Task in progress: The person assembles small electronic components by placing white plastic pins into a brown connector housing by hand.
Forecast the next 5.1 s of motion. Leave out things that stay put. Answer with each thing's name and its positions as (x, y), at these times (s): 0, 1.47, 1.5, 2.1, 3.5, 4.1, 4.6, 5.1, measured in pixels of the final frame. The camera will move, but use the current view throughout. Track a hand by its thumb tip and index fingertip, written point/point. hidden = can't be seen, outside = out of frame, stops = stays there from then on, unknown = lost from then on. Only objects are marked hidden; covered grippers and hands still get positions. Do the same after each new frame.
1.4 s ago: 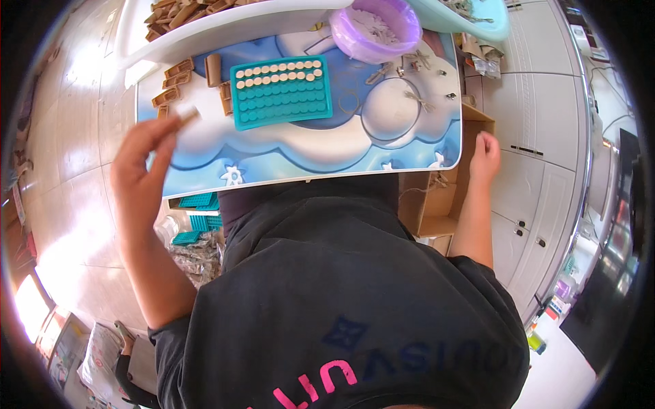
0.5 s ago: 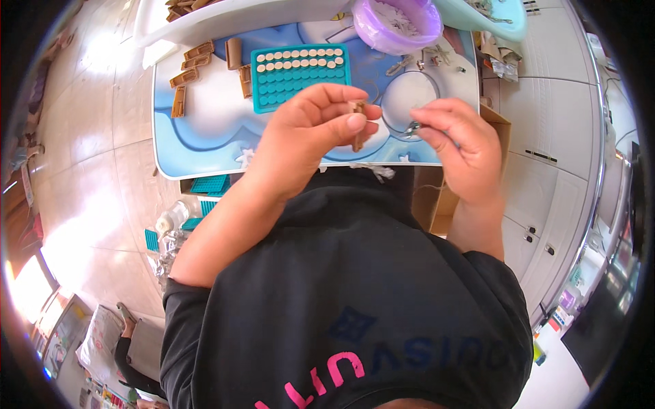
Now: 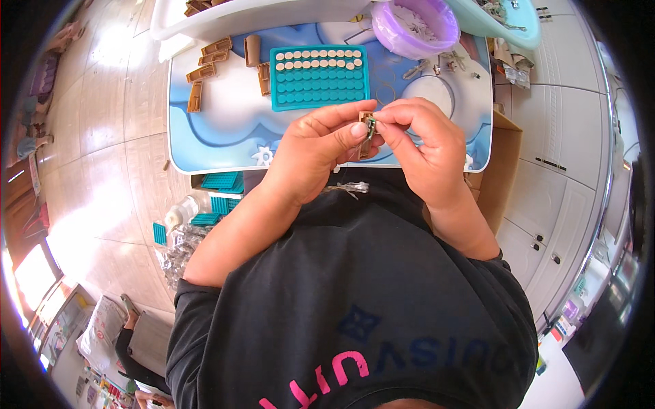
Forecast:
brown plastic housing half: (365, 133) (361, 135) (361, 135) (349, 127) (336, 128) (312, 122) stops
LED wire string with circuit board: (369, 127) (365, 127) (365, 127) (347, 174) (340, 169) (331, 161) stops
silver button cell: (350, 66) (350, 66) (350, 66) (350, 66) (350, 66) (350, 66) (315, 106) (316, 116)
left hand: (361, 123)/(372, 106) (358, 125)/(368, 111) (358, 125)/(367, 110) (346, 113)/(358, 108) (325, 113)/(336, 102) (300, 109)/(314, 101) (301, 106)/(313, 99) (302, 104)/(314, 98)
right hand: (382, 127)/(386, 120) (381, 124)/(389, 122) (381, 124)/(389, 123) (363, 144)/(369, 134) (350, 138)/(350, 126) (358, 70)/(360, 64) (323, 108)/(327, 100) (352, 66)/(354, 59)

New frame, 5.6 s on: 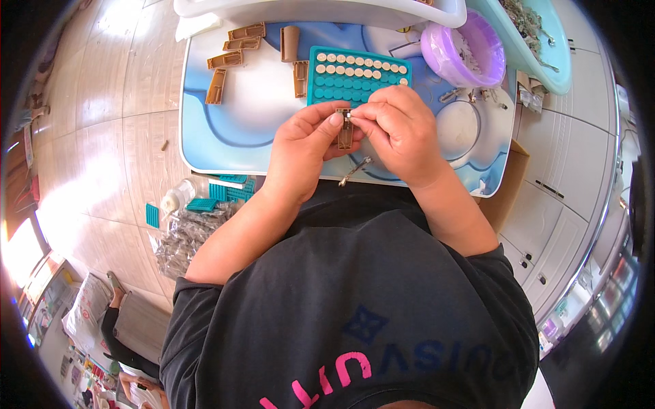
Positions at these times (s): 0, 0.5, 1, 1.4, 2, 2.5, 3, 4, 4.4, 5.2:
brown plastic housing half: (344, 129) (346, 129) (344, 132) (338, 133) (337, 139) (340, 128) (354, 138) (369, 150) (375, 152) (401, 147)
brown plastic housing cover: hidden hidden hidden hidden hidden hidden (436, 118) (377, 153) (378, 152) (403, 143)
LED wire string with circuit board: (355, 171) (356, 171) (355, 172) (349, 174) (352, 186) (362, 168) (368, 184) (368, 195) (369, 195) hidden
silver button cell: (403, 82) (404, 78) (348, 118) hidden hidden hidden hidden hidden hidden hidden
left hand: (336, 112)/(348, 106) (336, 113)/(349, 106) (338, 115)/(350, 109) (335, 116)/(345, 109) (335, 118)/(348, 116) (336, 109)/(345, 102) (350, 117)/(360, 111) (356, 117)/(381, 126) (373, 133)/(384, 126) (388, 153)/(387, 142)
right hand: (360, 119)/(366, 114) (406, 84)/(411, 80) (356, 120)/(365, 116) (351, 125)/(353, 119) outside outside (425, 121)/(439, 108) (376, 174)/(384, 130) (378, 171)/(383, 128) (421, 150)/(417, 130)

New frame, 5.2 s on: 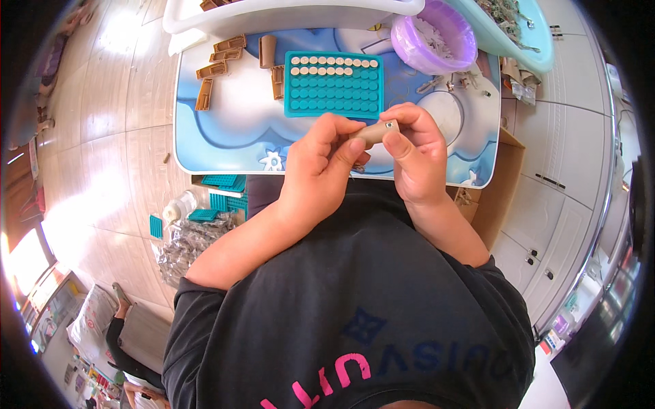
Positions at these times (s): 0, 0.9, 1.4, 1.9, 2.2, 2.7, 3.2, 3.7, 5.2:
brown plastic housing half: (374, 136) (373, 138) (371, 137) (358, 173) (362, 166) (357, 147) (354, 143) (357, 145) (416, 161)
brown plastic housing cover: (375, 132) (373, 135) (372, 135) (359, 173) (364, 166) (359, 147) (356, 143) (359, 145) (416, 159)
LED wire string with circuit board: hidden hidden (335, 150) (342, 204) (353, 203) (359, 183) (355, 172) (353, 175) (369, 197)
small white plastic tab: hidden hidden hidden hidden hidden (437, 27) (373, 134) (371, 138) (434, 157)
left hand: (362, 143)/(361, 133) (359, 146)/(352, 128) (332, 106)/(356, 123) (364, 136)/(385, 144) (366, 133)/(387, 140) (351, 123)/(372, 121) (348, 121)/(366, 119) (355, 124)/(367, 120) (295, 109)/(291, 97)
right hand: (391, 135)/(387, 117) (370, 147)/(369, 128) (385, 119)/(375, 136) (371, 164)/(383, 135) (431, 30)/(433, 26) (444, 31)/(439, 25) (385, 140)/(389, 133) (379, 142)/(385, 134) (432, 166)/(424, 135)

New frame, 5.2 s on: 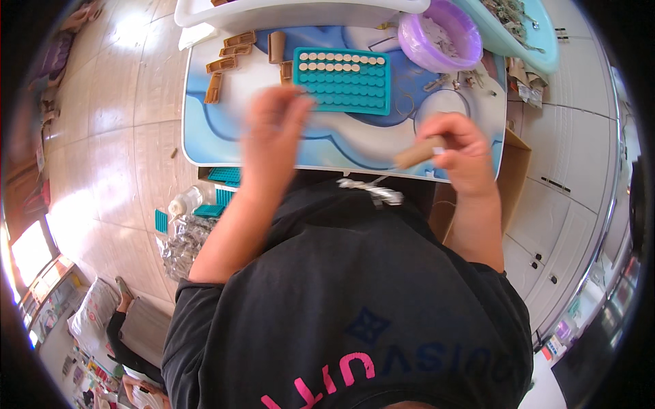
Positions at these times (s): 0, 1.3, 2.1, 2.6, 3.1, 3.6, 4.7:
brown plastic housing half: (213, 88) (348, 186) hidden hidden hidden (444, 130) hidden
LED wire string with circuit board: hidden (479, 108) (454, 118) (467, 110) (481, 106) (475, 108) (457, 126)
LED wire string with circuit board: hidden (423, 84) (421, 87) (421, 87) (451, 95) (452, 98) (438, 94)
left hand: (301, 103)/(297, 91) (357, 174)/(368, 170) (431, 134)/(432, 118) (427, 114)/(419, 109) (433, 103)/(429, 100) (461, 134)/(459, 124) (448, 130)/(446, 128)
right hand: (436, 160)/(429, 129) (483, 120)/(487, 116) (470, 130)/(481, 116) (474, 120)/(473, 113) (492, 114)/(487, 108) (486, 116)/(482, 109) (463, 135)/(470, 131)

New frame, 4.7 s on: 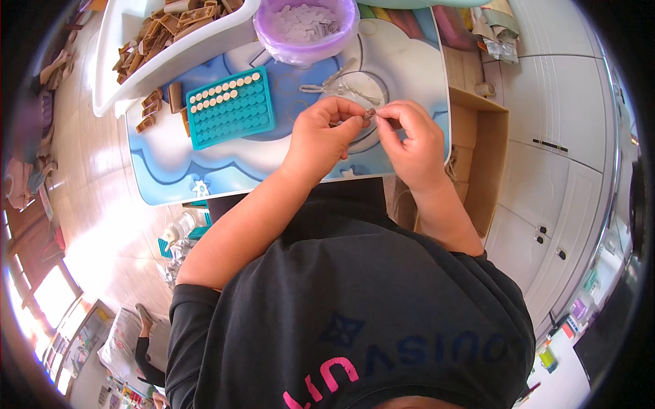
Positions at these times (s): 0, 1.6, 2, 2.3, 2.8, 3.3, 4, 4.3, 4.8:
brown plastic housing half: hidden hidden hidden hidden (239, 154) (240, 154) (240, 156) (238, 157) (216, 135)
LED wire string with circuit board: (369, 111) (363, 125) (361, 107) (333, 117) (252, 227) (237, 189) (235, 154) (235, 149) (235, 190)
LED wire string with circuit board: (327, 86) (364, 109) stops
left hand: (361, 120)/(361, 117) (354, 133)/(345, 114) (327, 154)/(313, 109) (307, 173)/(302, 129) (207, 128)/(235, 112) (226, 132)/(246, 119) (220, 137)/(249, 123) (219, 141)/(247, 128) (206, 135)/(207, 116)
right hand: (381, 119)/(386, 113) (377, 127)/(379, 116) (371, 112)/(375, 110) (348, 108)/(352, 105) (255, 184)/(251, 181) (249, 175)/(247, 171) (246, 141)/(240, 135) (247, 141)/(241, 135) (224, 164)/(240, 107)

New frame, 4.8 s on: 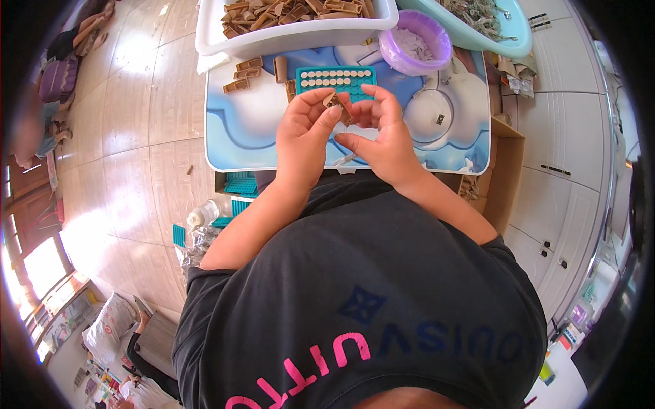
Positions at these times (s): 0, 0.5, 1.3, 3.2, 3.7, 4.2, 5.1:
brown plastic housing half: (338, 108) (333, 114) (324, 131) (323, 127) stops
LED wire string with circuit board: (346, 158) (347, 137) (330, 170) (336, 165) stops
left hand: (332, 105)/(331, 90) (320, 103)/(327, 92) (316, 118)/(326, 110) (311, 114)/(321, 110) stops
right hand: (338, 135)/(363, 93) (351, 137)/(350, 120) (345, 117)/(341, 107) (326, 117)/(329, 113) (323, 117)/(330, 113) (341, 85)/(343, 81) (326, 118)/(331, 113)

